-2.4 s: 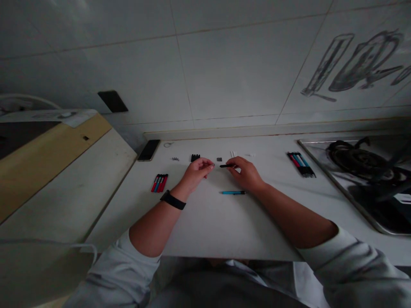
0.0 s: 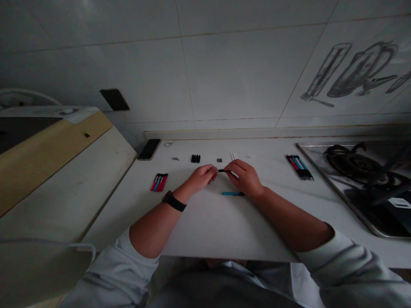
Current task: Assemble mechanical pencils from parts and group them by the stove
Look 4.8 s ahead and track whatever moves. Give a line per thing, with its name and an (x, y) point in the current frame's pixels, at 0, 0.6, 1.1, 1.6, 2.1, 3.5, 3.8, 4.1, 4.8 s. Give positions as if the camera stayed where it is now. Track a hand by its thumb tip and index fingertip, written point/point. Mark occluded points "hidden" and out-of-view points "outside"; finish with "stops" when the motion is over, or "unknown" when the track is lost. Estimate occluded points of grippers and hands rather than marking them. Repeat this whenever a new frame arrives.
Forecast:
black pencil grip: (225, 171) (224, 169) (224, 169) (223, 171) (215, 171) (215, 171) (216, 171) (219, 171) (218, 168)
right hand: (227, 171)/(223, 172) (226, 173)/(225, 167) (227, 173)/(225, 170) (226, 173)/(224, 172) (227, 169)/(225, 163) (229, 166)/(226, 167) (228, 167)/(227, 167) (226, 168)/(226, 168) (238, 158)/(235, 156)

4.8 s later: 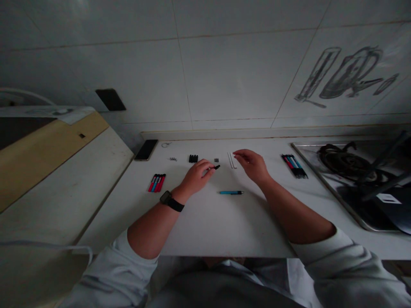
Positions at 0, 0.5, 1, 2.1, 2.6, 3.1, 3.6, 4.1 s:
black pencil grip: (215, 168) (216, 168) (216, 169) (213, 169) (214, 172) (216, 173) (209, 163) (206, 160)
thin white refill tube: hidden hidden (234, 170) (225, 168) (223, 172) (225, 173) hidden hidden
left hand: (214, 170)/(215, 170) (214, 171)/(215, 171) (214, 171)/(215, 172) (212, 172)/(211, 171) (213, 175)/(212, 173) (216, 175)/(215, 174) (208, 166)/(209, 164) (206, 164)/(205, 162)
right hand: (235, 157)/(232, 156) (242, 166)/(237, 166) (234, 176)/(232, 177) (230, 167)/(227, 170) (227, 171)/(224, 173) (221, 175)/(216, 170) (229, 167)/(229, 167) (226, 189)/(224, 189)

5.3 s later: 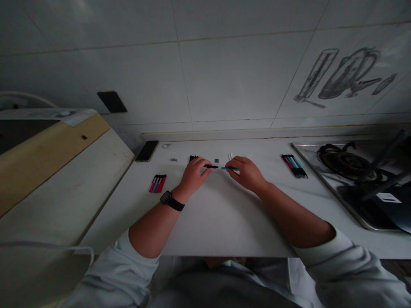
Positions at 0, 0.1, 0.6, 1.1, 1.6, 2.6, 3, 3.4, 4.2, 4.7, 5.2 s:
black pencil grip: (211, 167) (213, 168) (213, 170) (214, 172) (215, 172) (215, 170) (214, 170) (214, 170) (213, 170) (213, 171) (222, 172)
left hand: (211, 169)/(211, 167) (213, 170)/(213, 168) (214, 171)/(214, 172) (213, 170)/(212, 177) (213, 168)/(211, 176) (213, 170)/(213, 169) (213, 170)/(213, 171) (214, 171)/(214, 171) (214, 172)/(214, 171) (212, 171)/(213, 171) (212, 169)/(218, 169)
right hand: (228, 169)/(226, 169) (227, 171)/(225, 170) (226, 172)/(224, 171) (225, 172)/(223, 173) (224, 172)/(221, 171) (225, 170)/(222, 170) (225, 171)/(221, 170) (225, 171)/(221, 171) (225, 171)/(221, 171) (226, 171)/(223, 168) (235, 157)/(234, 152)

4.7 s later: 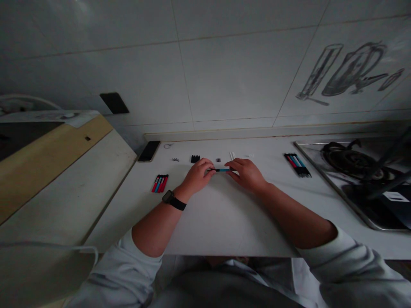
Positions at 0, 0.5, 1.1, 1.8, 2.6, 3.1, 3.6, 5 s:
blue pencil barrel: (227, 170) (233, 160) (241, 158) (245, 156) (287, 153) (278, 162) (278, 162) hidden
black pencil grip: (215, 170) (224, 172) (239, 175) (243, 171) (297, 171) (285, 174) (286, 174) hidden
small metal pencil tip: hidden (220, 178) (237, 182) (241, 180) hidden hidden hidden hidden
left hand: (214, 170)/(215, 171) (214, 169)/(220, 168) (215, 170)/(218, 173) (216, 173)/(217, 176) (216, 174)/(217, 177) (217, 176)/(218, 177) stops
right hand: (228, 171)/(225, 167) (237, 156)/(236, 151) (241, 152)/(243, 148) (246, 149)/(248, 145) (284, 150)/(291, 142) (277, 158)/(284, 149) (285, 172)/(287, 176) unknown

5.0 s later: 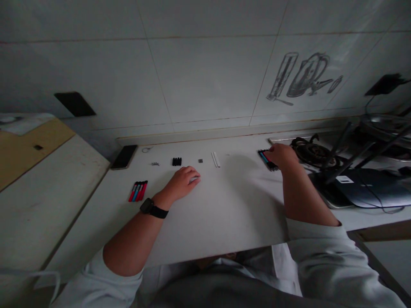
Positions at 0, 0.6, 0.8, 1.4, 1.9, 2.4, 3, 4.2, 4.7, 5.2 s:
red pencil barrel: (143, 191) (143, 191) (143, 191) (143, 191) (148, 189) (154, 190) (199, 179) (200, 170) (201, 171) (202, 173)
left hand: (199, 180)/(200, 179) (200, 180)/(201, 178) (200, 181)/(201, 178) (156, 169)/(156, 166) (149, 182)/(146, 174) (157, 189)/(155, 190) (202, 182)/(202, 179) (203, 175)/(201, 173) stops

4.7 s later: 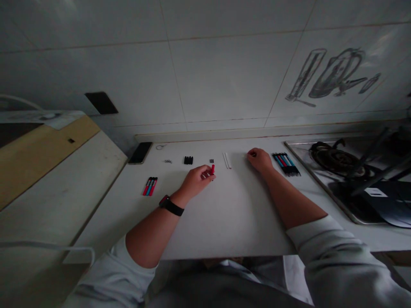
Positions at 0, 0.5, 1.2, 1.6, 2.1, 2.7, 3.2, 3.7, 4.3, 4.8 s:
red pencil barrel: (212, 171) (213, 173) (215, 175) (217, 174) (225, 172) (221, 193) (222, 195) (226, 196) stops
left hand: (215, 177)/(213, 175) (215, 177)/(214, 175) (216, 178)/(215, 176) (218, 179)/(216, 175) (209, 167)/(212, 168) (182, 161)/(182, 155) (169, 164)/(171, 159) (186, 162)/(185, 162) (184, 159)/(184, 159) (184, 157)/(183, 158)
right hand: (250, 156)/(249, 156) (231, 160)/(231, 159) (222, 171)/(221, 170) (221, 172)/(221, 170) (224, 169)/(220, 166) (219, 194)/(219, 197) (219, 198)/(216, 195) (217, 184)/(213, 181) (200, 163)/(193, 159) (197, 161)/(195, 162)

